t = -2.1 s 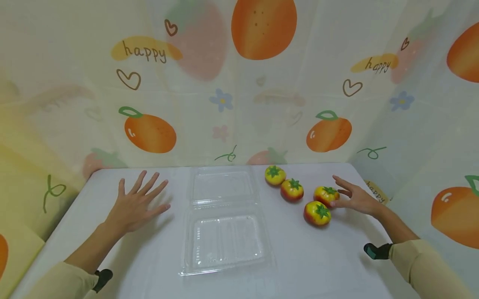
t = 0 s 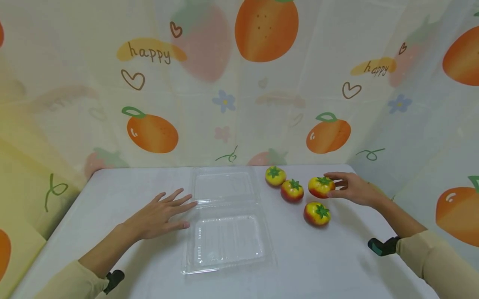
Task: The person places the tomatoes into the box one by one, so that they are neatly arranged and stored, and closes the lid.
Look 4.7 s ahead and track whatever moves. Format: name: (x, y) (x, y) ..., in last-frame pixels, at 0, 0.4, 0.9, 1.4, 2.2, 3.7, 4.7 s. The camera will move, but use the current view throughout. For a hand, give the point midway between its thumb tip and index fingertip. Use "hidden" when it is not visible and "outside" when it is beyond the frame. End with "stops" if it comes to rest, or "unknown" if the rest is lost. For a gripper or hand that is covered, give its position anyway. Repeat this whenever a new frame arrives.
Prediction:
yellow-red tomato: (321, 187) (302, 189) (266, 203) (239, 212) (215, 223) (207, 225) (207, 225)
right hand: (319, 185) (299, 186) (263, 200) (237, 208) (213, 219) (261, 205) (313, 208)

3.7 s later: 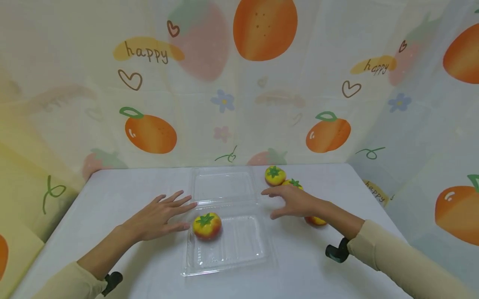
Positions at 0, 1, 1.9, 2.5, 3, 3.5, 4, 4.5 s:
yellow-red tomato: (316, 219) (316, 219) (317, 212) (296, 199) (262, 211) (233, 223) (218, 245) (210, 251)
right hand: (260, 206) (313, 207) (313, 209) (292, 197) (258, 209) (229, 221) (213, 241) (205, 246)

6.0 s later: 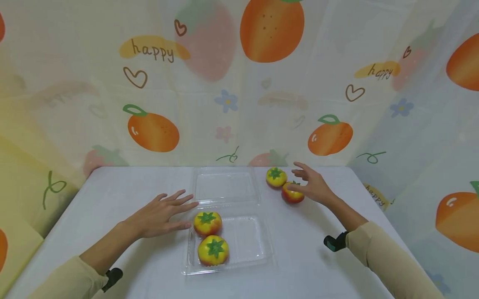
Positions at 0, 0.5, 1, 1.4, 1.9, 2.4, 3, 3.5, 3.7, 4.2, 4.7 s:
yellow-red tomato: (293, 194) (293, 194) (293, 193) (293, 193) (293, 196) (286, 191) (268, 201) (254, 211) (251, 213) (249, 218) (250, 221)
right hand: (285, 175) (291, 186) (290, 192) (290, 192) (290, 194) (284, 190) (265, 201) (252, 209) (249, 212) (248, 217) (247, 218)

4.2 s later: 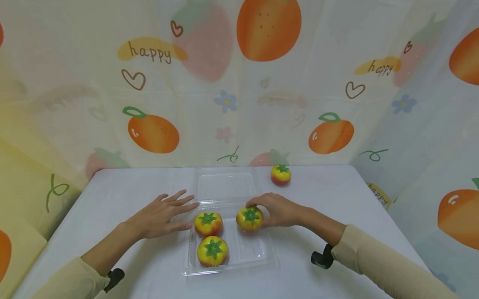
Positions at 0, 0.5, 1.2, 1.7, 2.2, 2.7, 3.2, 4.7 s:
right hand: (248, 217) (247, 218) (250, 201) (265, 171) (274, 168) (280, 171) (278, 174) (274, 180)

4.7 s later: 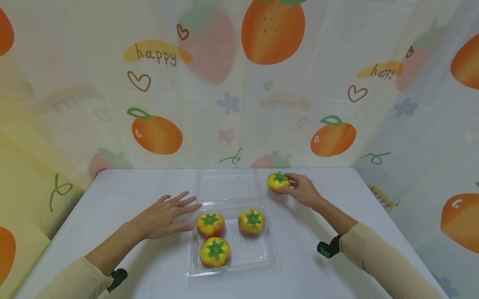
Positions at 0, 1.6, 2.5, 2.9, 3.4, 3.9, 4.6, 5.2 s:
yellow-red tomato: (278, 183) (260, 237) (255, 246) (255, 245) (258, 238) stops
right hand: (276, 182) (258, 237) (253, 245) (254, 245) (256, 214) (262, 180) (258, 183) (260, 177)

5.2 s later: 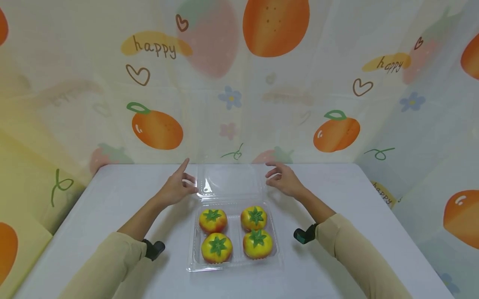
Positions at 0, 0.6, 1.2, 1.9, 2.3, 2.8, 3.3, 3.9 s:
left hand: (190, 174) (194, 178) (195, 189) (190, 205) (190, 212) (192, 225) stops
right hand: (262, 173) (267, 173) (269, 185) (275, 202) (276, 214) (273, 224) (272, 224) (269, 223)

